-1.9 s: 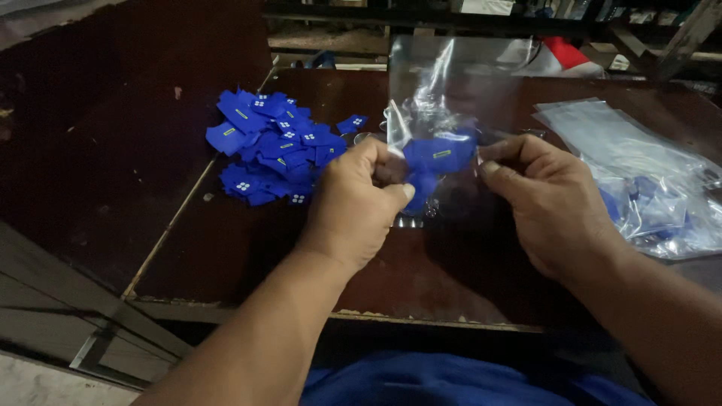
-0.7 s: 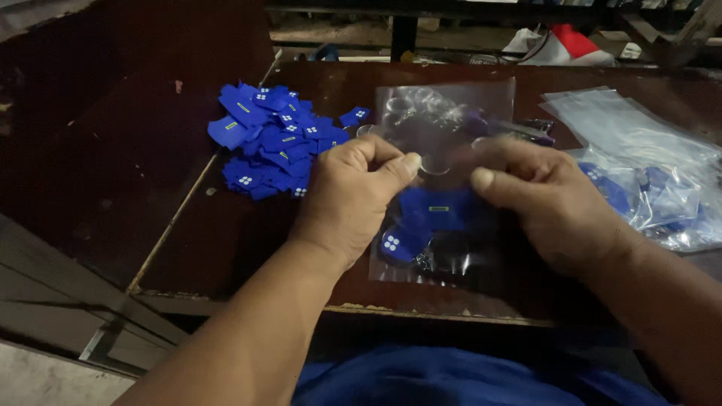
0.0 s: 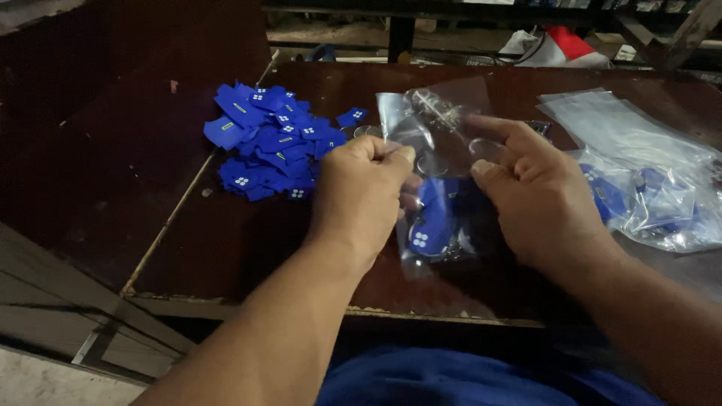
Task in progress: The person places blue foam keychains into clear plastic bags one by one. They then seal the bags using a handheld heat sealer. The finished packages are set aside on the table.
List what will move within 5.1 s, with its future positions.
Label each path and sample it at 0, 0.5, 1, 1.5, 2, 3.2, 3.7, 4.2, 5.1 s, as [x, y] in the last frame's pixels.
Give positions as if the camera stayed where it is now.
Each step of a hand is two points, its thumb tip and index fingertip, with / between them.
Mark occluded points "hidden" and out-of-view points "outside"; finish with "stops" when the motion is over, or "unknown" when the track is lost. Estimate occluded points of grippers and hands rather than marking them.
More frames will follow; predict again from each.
clear plastic bag with blue keychain parts: [438, 192] [422, 210] [432, 242] [444, 234] [447, 233] stops
left hand: [411, 152]/[415, 164] [386, 106]/[380, 172] [430, 198]/[448, 165] [440, 183]/[424, 194] [441, 179]/[427, 197] [436, 204]/[439, 197] [440, 201]/[437, 198] [431, 191]/[426, 192] [437, 178]/[438, 159]
right hand: [477, 167]/[462, 124] [453, 180]/[430, 155] [428, 166]/[437, 189] [452, 148]/[464, 164] [459, 145]/[458, 163] [470, 135]/[475, 144] [470, 128]/[472, 138] [466, 128]/[464, 134] [464, 166]/[461, 159]

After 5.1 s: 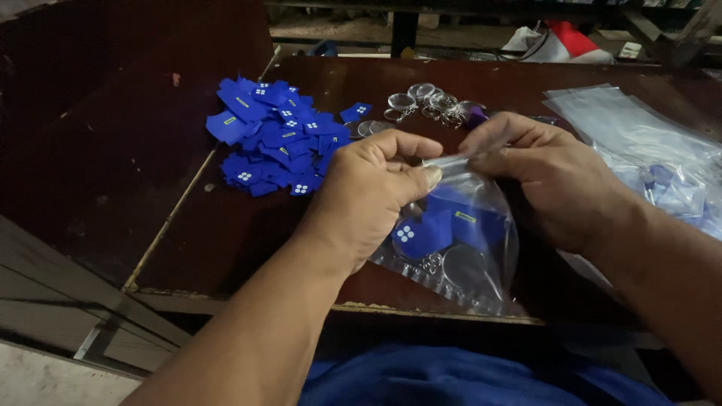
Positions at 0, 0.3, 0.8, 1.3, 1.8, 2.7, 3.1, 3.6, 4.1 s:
clear plastic bag with blue keychain parts: [453, 235] [452, 235] [458, 240] [460, 245] [458, 238] [476, 246] [463, 233] [461, 221] [459, 222]
purple stapler-like handheld sealer: [505, 121] [505, 121] [505, 121] [505, 121] [505, 121] [505, 121] [505, 121] [505, 121] [560, 57]
left hand: [443, 173]/[445, 154] [442, 176]/[451, 165] [427, 192]/[446, 188] [465, 167]/[438, 193] [428, 186]/[431, 192] [435, 196]/[455, 184] [457, 174]/[444, 187] [439, 173]/[437, 183] [436, 173]/[434, 185]
right hand: [471, 161]/[468, 155] [475, 171]/[476, 162] [497, 165]/[473, 171] [468, 184]/[457, 125] [461, 171]/[452, 172] [483, 189]/[467, 182] [482, 179]/[469, 174] [500, 115]/[514, 66] [548, 68]/[540, 77]

